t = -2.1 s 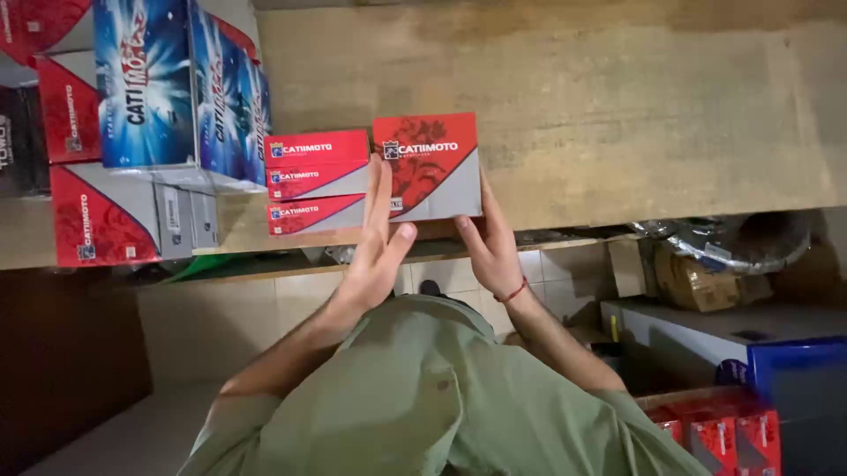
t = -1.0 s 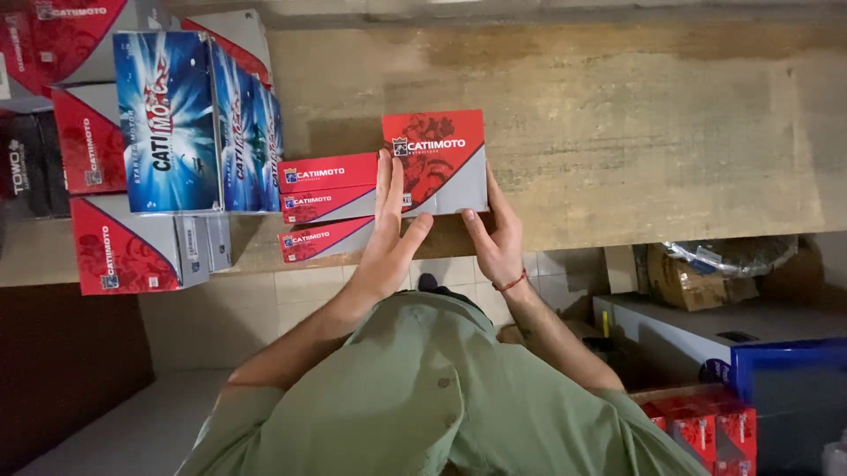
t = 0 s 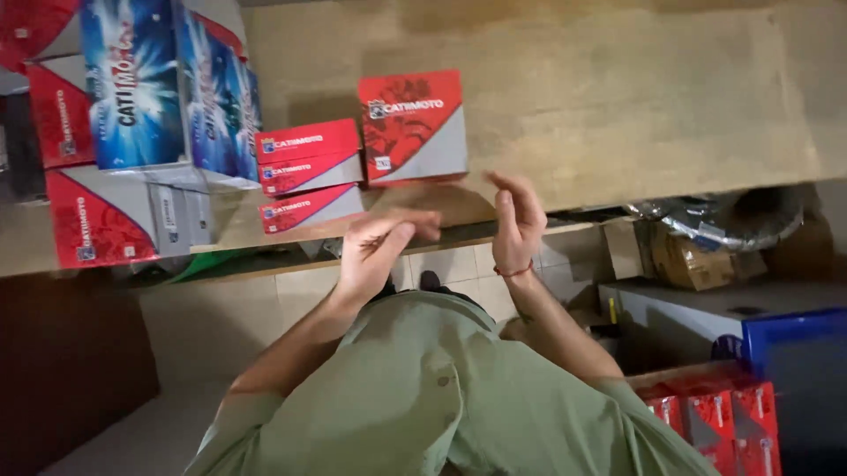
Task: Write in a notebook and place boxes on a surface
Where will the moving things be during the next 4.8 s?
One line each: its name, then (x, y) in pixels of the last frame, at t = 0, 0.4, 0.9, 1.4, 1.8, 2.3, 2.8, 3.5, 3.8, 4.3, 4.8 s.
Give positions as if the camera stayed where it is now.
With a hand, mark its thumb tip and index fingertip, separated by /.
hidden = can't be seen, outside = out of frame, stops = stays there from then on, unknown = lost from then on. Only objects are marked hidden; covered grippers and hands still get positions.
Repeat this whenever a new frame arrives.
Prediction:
left hand: (421, 224)/(441, 220) (487, 294)/(469, 301) (530, 346)/(526, 361) (569, 447)/(588, 471) outside outside/(624, 455) outside/(619, 456) outside outside outside outside
right hand: (502, 192)/(495, 174) (533, 277)/(526, 269) (570, 392)/(568, 387) outside outside outside outside outside outside outside outside

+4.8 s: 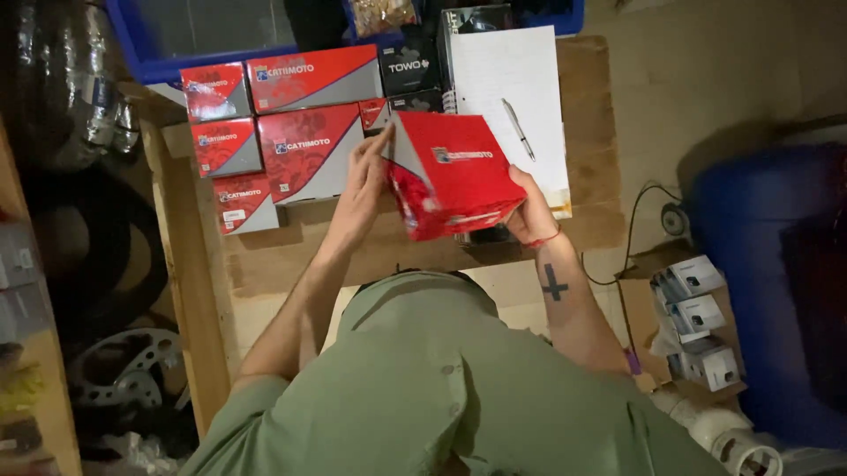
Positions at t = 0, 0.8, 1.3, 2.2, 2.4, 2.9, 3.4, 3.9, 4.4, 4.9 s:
red Catiimoto box with gray barcode side: (450, 172) (449, 148) (448, 151) (462, 198) (471, 143) (461, 146) (462, 150) (467, 139) (473, 134) (501, 146)
left hand: (379, 155)/(390, 127) (411, 198)/(391, 144) (372, 128)/(403, 140) (432, 144)/(432, 119) (431, 157)/(407, 105) (396, 138)/(414, 150) (404, 138)/(430, 157) (447, 179)/(415, 146) (435, 167)/(407, 119) (449, 179)/(407, 153)
right hand: (513, 162)/(488, 172) (489, 181)/(493, 145) (515, 154)/(508, 140) (499, 184)/(479, 181) (501, 160)/(484, 155) (561, 126)/(515, 111) (541, 153)/(519, 142) (493, 185)/(542, 114) (504, 201)/(536, 102) (520, 199)/(600, 87)

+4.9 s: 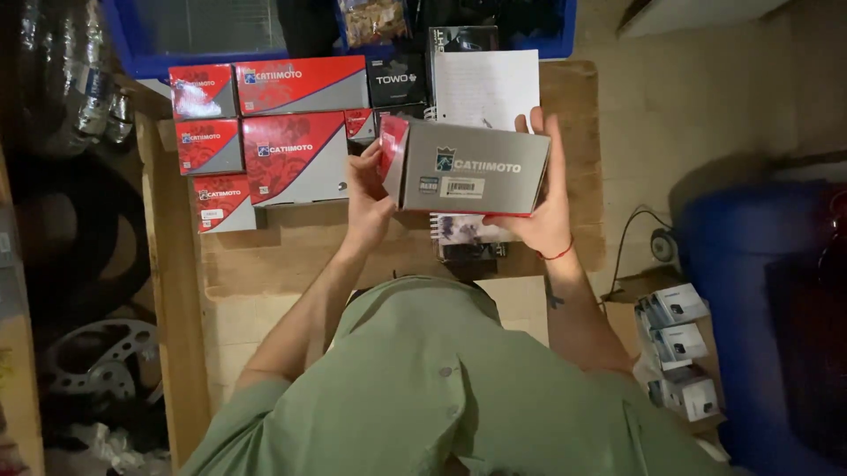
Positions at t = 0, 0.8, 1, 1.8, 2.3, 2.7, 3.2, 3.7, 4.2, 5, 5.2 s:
red Catiimoto box with gray barcode side: (466, 167) (475, 175) (475, 176) (482, 184) (483, 189) (482, 194) (489, 200) (489, 200) (488, 196) (487, 207) (489, 210)
left hand: (414, 195)/(375, 166) (417, 204)/(384, 167) (419, 206)/(385, 168) (413, 243)/(400, 194) (416, 240)/(407, 212) (427, 243)/(410, 176) (449, 250)/(443, 167) (455, 243)/(448, 173) (454, 237)/(447, 169) (450, 249)/(444, 181) (450, 254)/(447, 187)
right hand: (476, 221)/(557, 117) (483, 235)/(557, 131) (481, 234)/(558, 133) (489, 232)/(557, 137) (491, 236)/(553, 141) (496, 236)/(542, 148) (504, 237)/(536, 158) (504, 236)/(533, 162) (523, 235)/(532, 155) (502, 169)/(514, 164) (503, 166)/(511, 156)

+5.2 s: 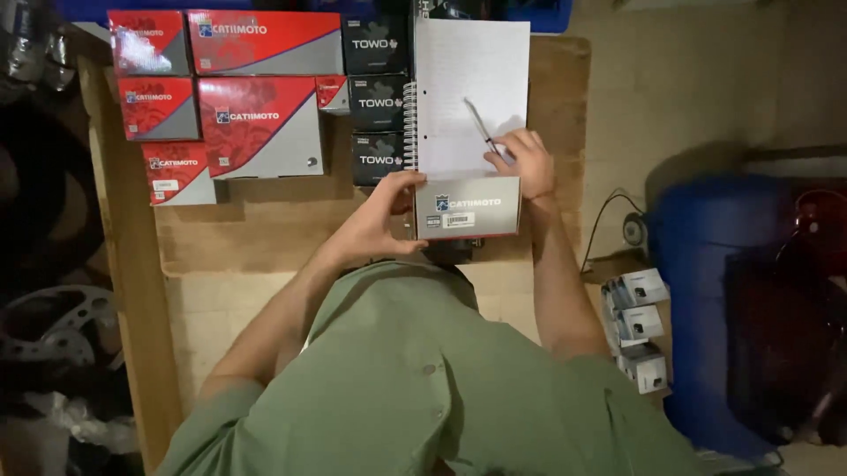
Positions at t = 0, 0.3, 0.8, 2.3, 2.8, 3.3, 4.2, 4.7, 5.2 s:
red Catiimoto box with gray barcode side: (467, 208) (471, 208) (472, 199) (473, 199) (474, 195) (458, 191) (356, 151) stops
silver pen: (484, 131) (481, 132) (482, 137) (475, 105) (475, 110) (524, 136) (497, 164) (496, 179) (487, 181)
left hand: (424, 252)/(424, 179) (426, 249)/(426, 178) (429, 238)/(429, 167) (431, 239)/(433, 164) (437, 236)/(436, 154) (426, 239)/(418, 156) (344, 192)/(323, 131) (339, 188)/(315, 106) (357, 167)/(362, 151)
right hand: (485, 153)/(495, 143) (486, 145)/(495, 144) (490, 144)/(495, 142) (444, 121)/(444, 116) (448, 119)/(442, 113) (497, 136)/(491, 128) (478, 185)/(477, 159) (476, 189)/(474, 165) (467, 192)/(466, 169)

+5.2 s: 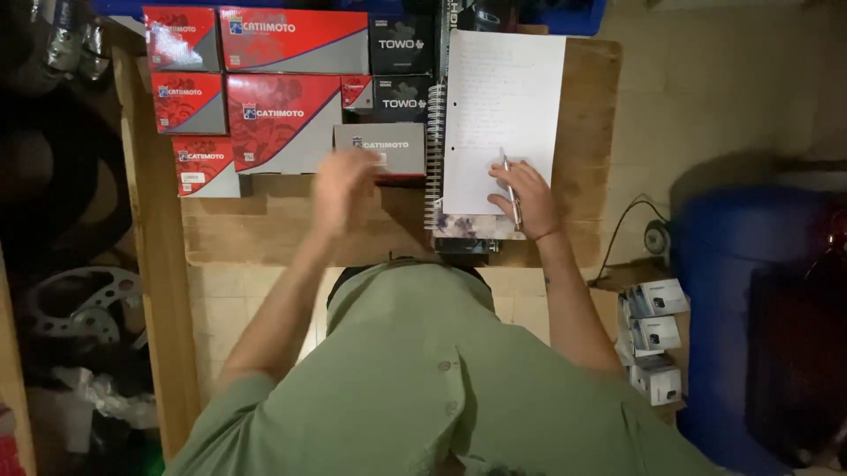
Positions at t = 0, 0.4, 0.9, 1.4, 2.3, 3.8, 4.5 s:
silver pen: (510, 189) (507, 188) (506, 164) (494, 150) stops
left hand: (379, 169)/(385, 153) (433, 215)/(438, 180) (443, 226)/(452, 200) (445, 233)/(451, 201) stops
right hand: (487, 196)/(488, 173) (483, 197)/(484, 172) (487, 158)/(478, 144) (462, 148)/(462, 142) (458, 148)/(459, 146) (454, 154)/(456, 150) (455, 154)/(457, 149)

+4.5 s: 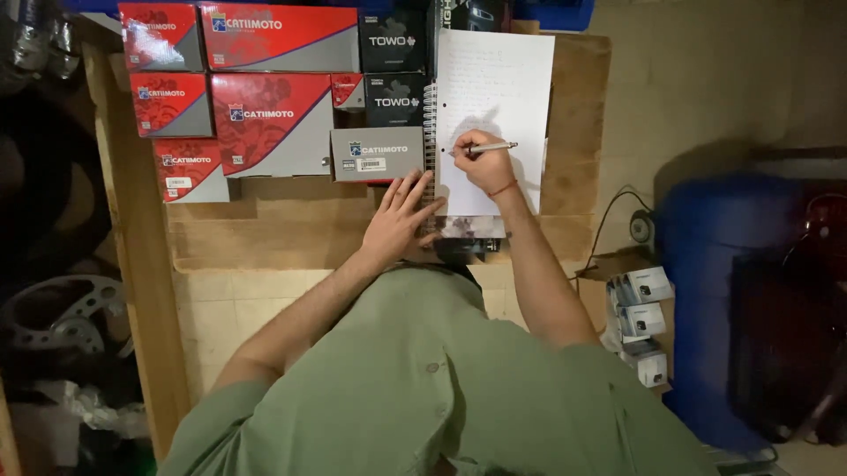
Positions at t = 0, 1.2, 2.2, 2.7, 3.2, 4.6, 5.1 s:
silver pen: (484, 148) (488, 148) (489, 149) (489, 149) (494, 147) stops

